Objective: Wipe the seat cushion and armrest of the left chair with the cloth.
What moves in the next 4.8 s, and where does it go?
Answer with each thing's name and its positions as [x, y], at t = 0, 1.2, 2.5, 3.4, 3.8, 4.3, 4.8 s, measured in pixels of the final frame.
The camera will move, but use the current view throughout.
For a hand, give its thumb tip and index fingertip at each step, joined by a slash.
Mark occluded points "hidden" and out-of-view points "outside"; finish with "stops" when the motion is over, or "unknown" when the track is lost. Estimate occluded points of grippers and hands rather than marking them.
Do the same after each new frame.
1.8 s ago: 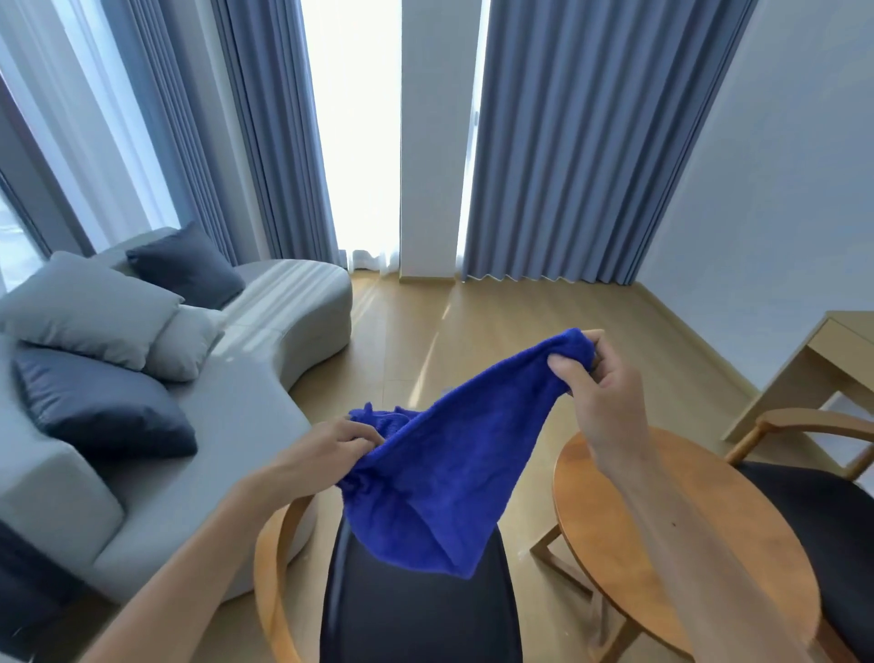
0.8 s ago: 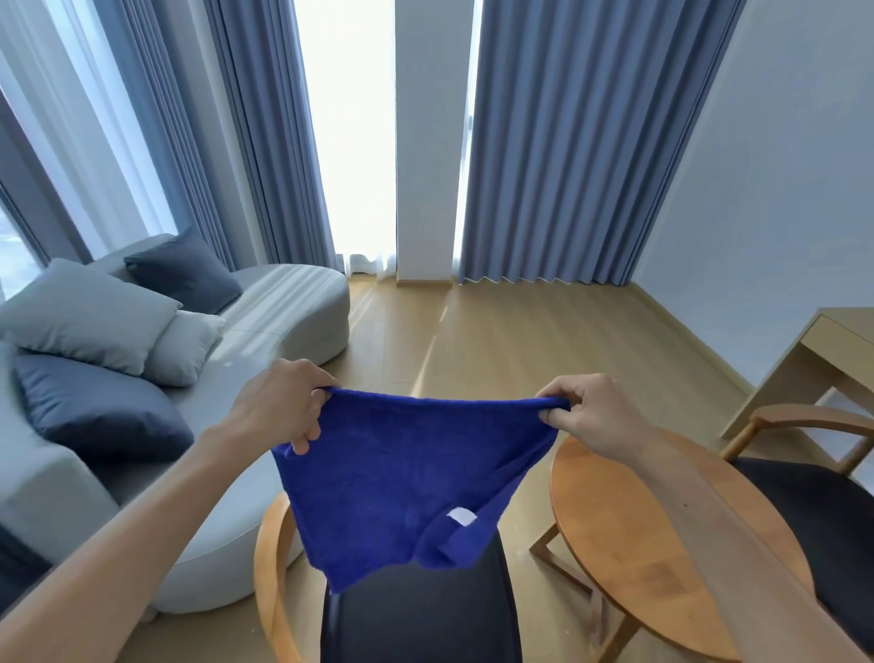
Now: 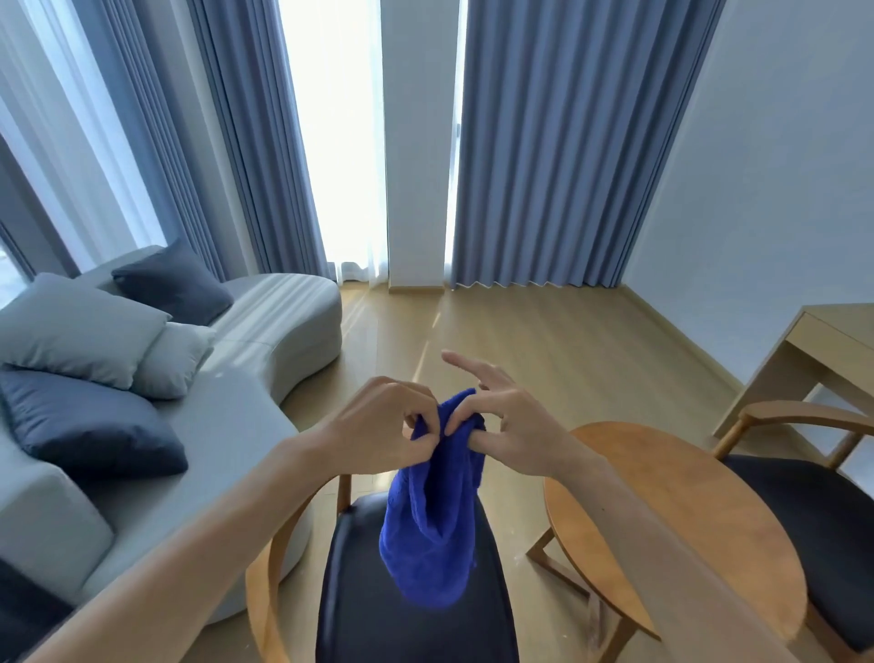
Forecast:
blue cloth: [432, 513] [414, 482] [434, 469] [472, 517] [482, 479] [442, 468] [428, 505]
left hand: [428, 438]/[439, 443] [392, 407]/[362, 403] [407, 389]/[421, 394] [440, 484]/[462, 461] [430, 463]/[459, 456] [411, 417]/[422, 430] [415, 429]/[418, 440]
right hand: [473, 436]/[446, 434] [512, 415]/[497, 415] [532, 415]/[506, 407] [455, 412]/[475, 425] [517, 383]/[532, 396] [545, 463]/[517, 454] [497, 480]/[481, 480]

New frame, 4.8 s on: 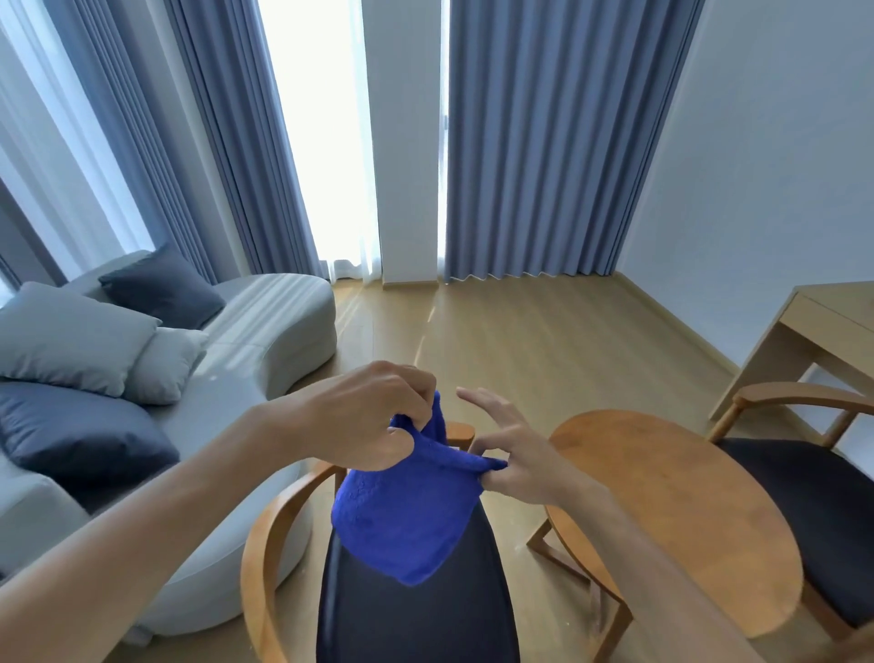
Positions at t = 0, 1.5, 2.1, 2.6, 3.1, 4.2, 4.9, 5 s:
blue cloth: [410, 503] [422, 469] [422, 484] [466, 508] [447, 502] [459, 487] [488, 487] [485, 487]
left hand: [391, 427]/[394, 438] [371, 420]/[359, 414] [373, 422]/[358, 434] [423, 469]/[438, 461] [418, 463]/[432, 464] [453, 486]/[457, 424] [476, 524]/[487, 472] [471, 531]/[484, 477]
right hand: [482, 474]/[466, 475] [497, 422]/[469, 417] [475, 424]/[472, 427] [463, 441]/[451, 443] [481, 463]/[467, 455] [490, 456]/[484, 418] [514, 457]/[518, 437] [513, 452]/[517, 440]

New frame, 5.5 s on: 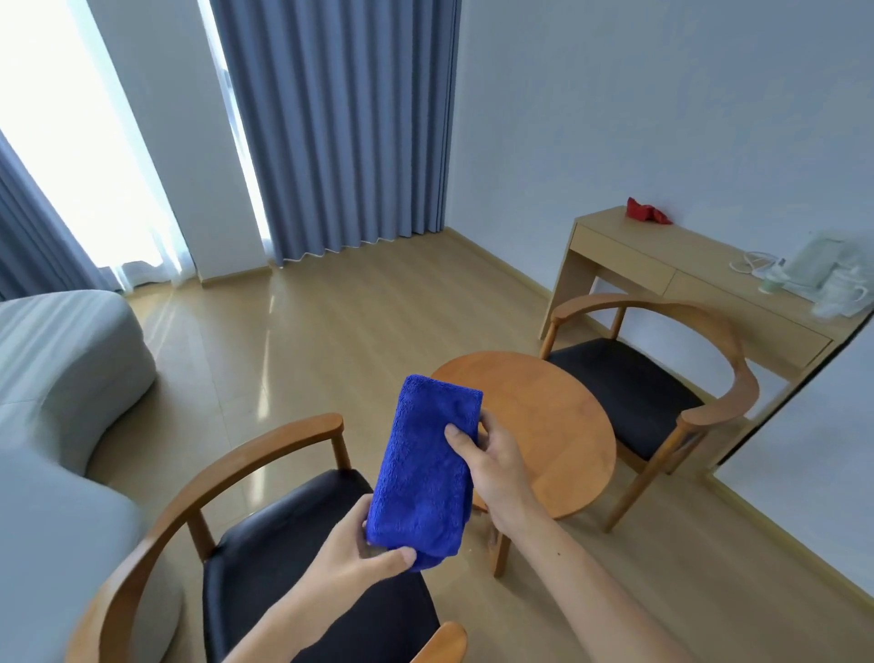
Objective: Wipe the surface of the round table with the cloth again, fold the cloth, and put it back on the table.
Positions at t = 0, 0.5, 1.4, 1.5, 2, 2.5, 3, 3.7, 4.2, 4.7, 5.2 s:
blue cloth: [425, 470] [616, 433] [545, 407] [537, 417] [528, 430] [493, 376] [490, 369] [474, 374] [477, 419] [495, 414] [451, 454]
left hand: [420, 553]/[408, 504] [614, 465]/[601, 458] [553, 421]/[545, 426] [546, 437]/[534, 439] [503, 451]/[487, 444] [483, 429]/[450, 426] [485, 429]/[450, 428] [485, 428]/[450, 427] [464, 429]/[443, 427] [514, 413]/[494, 402] [463, 453]/[444, 436]
right hand: [446, 427]/[445, 419] [624, 424]/[615, 397] [552, 400]/[541, 389] [546, 411]/[535, 403] [507, 436]/[505, 421] [475, 374]/[481, 359] [478, 374]/[473, 358] [464, 381]/[457, 366] [460, 419]/[456, 411] [517, 409]/[509, 401] [517, 408]/[508, 400]

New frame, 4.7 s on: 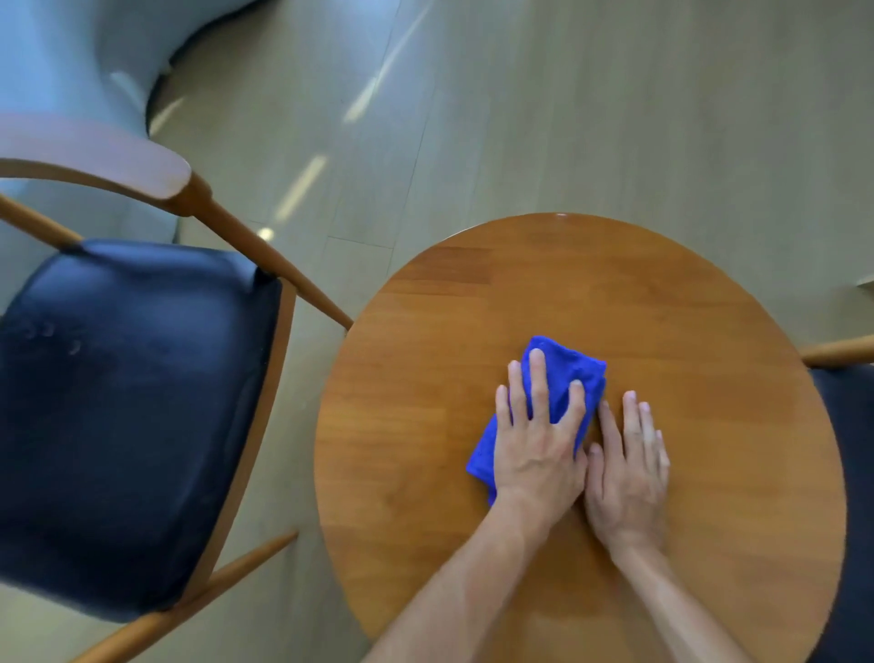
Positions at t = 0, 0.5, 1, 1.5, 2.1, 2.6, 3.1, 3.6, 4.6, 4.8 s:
blue cloth: [544, 410] [369, 414] [365, 398] [482, 633] [389, 603] [756, 609] [705, 645] [649, 450] [553, 541] [550, 541]
left hand: [580, 447]/[566, 386] [400, 426]/[389, 371] [380, 408]/[382, 359] [434, 562]/[445, 517] [324, 502]/[368, 447] [429, 533]/[399, 457] [562, 560]/[538, 438] [554, 565]/[535, 438] [507, 557]/[509, 491] [516, 552]/[518, 495]
right hand: [601, 443]/[608, 405] [600, 444]/[609, 404] [600, 445]/[609, 405] [514, 559]/[517, 502] [338, 589]/[371, 527] [730, 586]/[780, 556] [682, 646]/[705, 588] [613, 447]/[643, 400] [611, 483]/[618, 440] [584, 478]/[588, 468]

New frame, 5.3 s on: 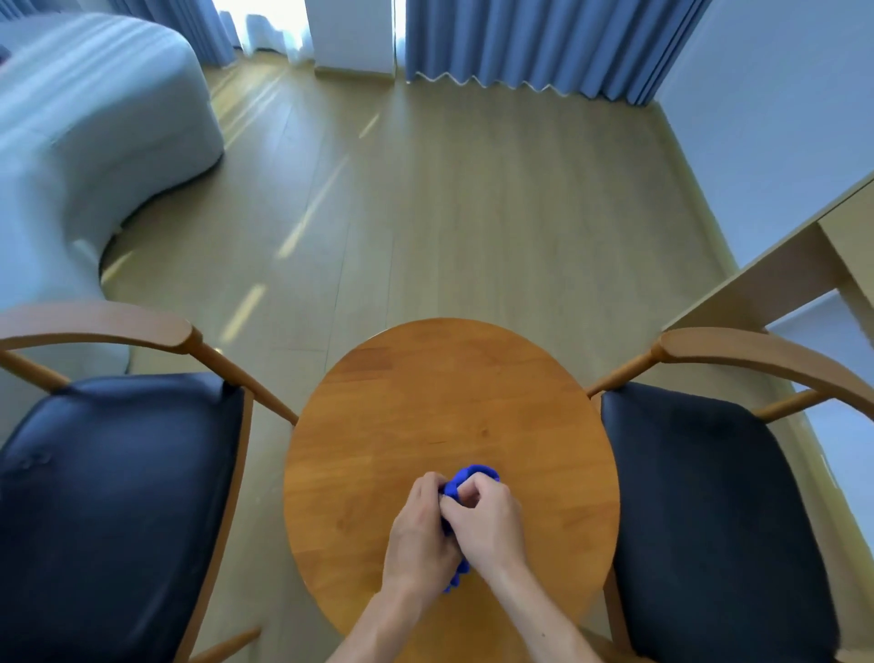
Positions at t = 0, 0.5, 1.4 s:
blue cloth: [462, 499] [496, 463] [491, 431]
left hand: [457, 519]/[457, 509] [472, 420]/[490, 413] [385, 374]/[406, 373]
right hand: [444, 499]/[454, 511] [549, 487]/[547, 417] [584, 408]/[573, 396]

